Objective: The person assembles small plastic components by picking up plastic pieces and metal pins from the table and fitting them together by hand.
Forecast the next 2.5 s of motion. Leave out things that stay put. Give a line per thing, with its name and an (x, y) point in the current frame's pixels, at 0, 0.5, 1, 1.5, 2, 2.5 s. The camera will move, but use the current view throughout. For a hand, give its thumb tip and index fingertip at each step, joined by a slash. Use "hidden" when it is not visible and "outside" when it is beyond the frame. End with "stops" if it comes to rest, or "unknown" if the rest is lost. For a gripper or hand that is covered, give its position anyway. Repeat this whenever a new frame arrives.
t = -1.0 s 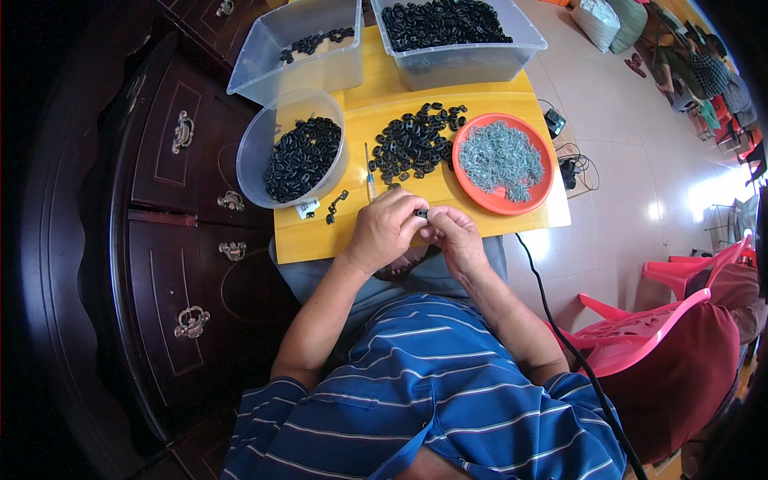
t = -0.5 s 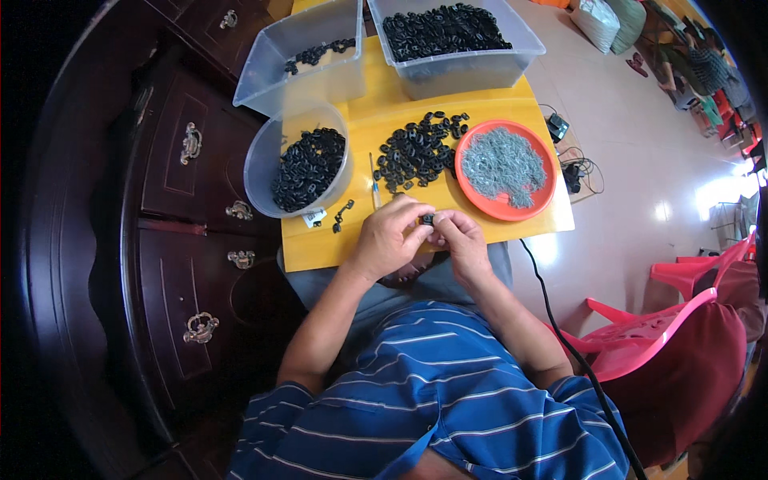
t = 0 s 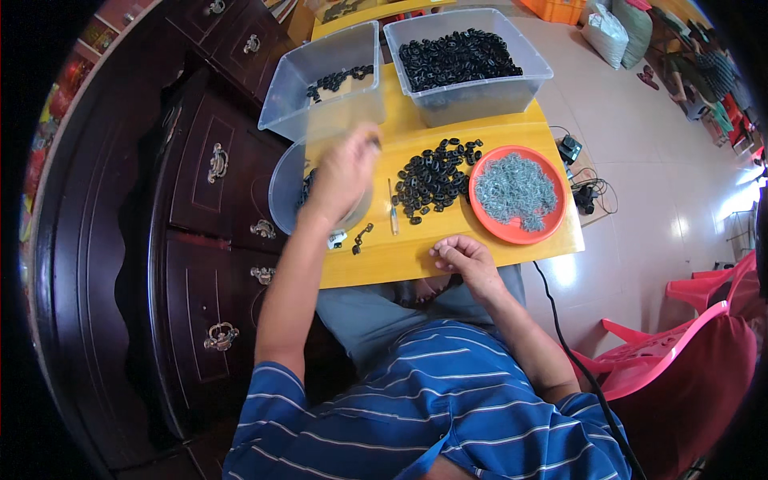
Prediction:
left hand: (374, 151)/(376, 138) (421, 224)/(418, 213) (416, 232)/(414, 223) (433, 223)/(432, 212) (439, 213)/(437, 212) (466, 243)/(466, 248)
right hand: (443, 247)/(438, 249) (442, 246)/(436, 249) (444, 247)/(438, 248) (445, 245)/(439, 246) (450, 245)/(443, 244) (471, 252)/(472, 247)

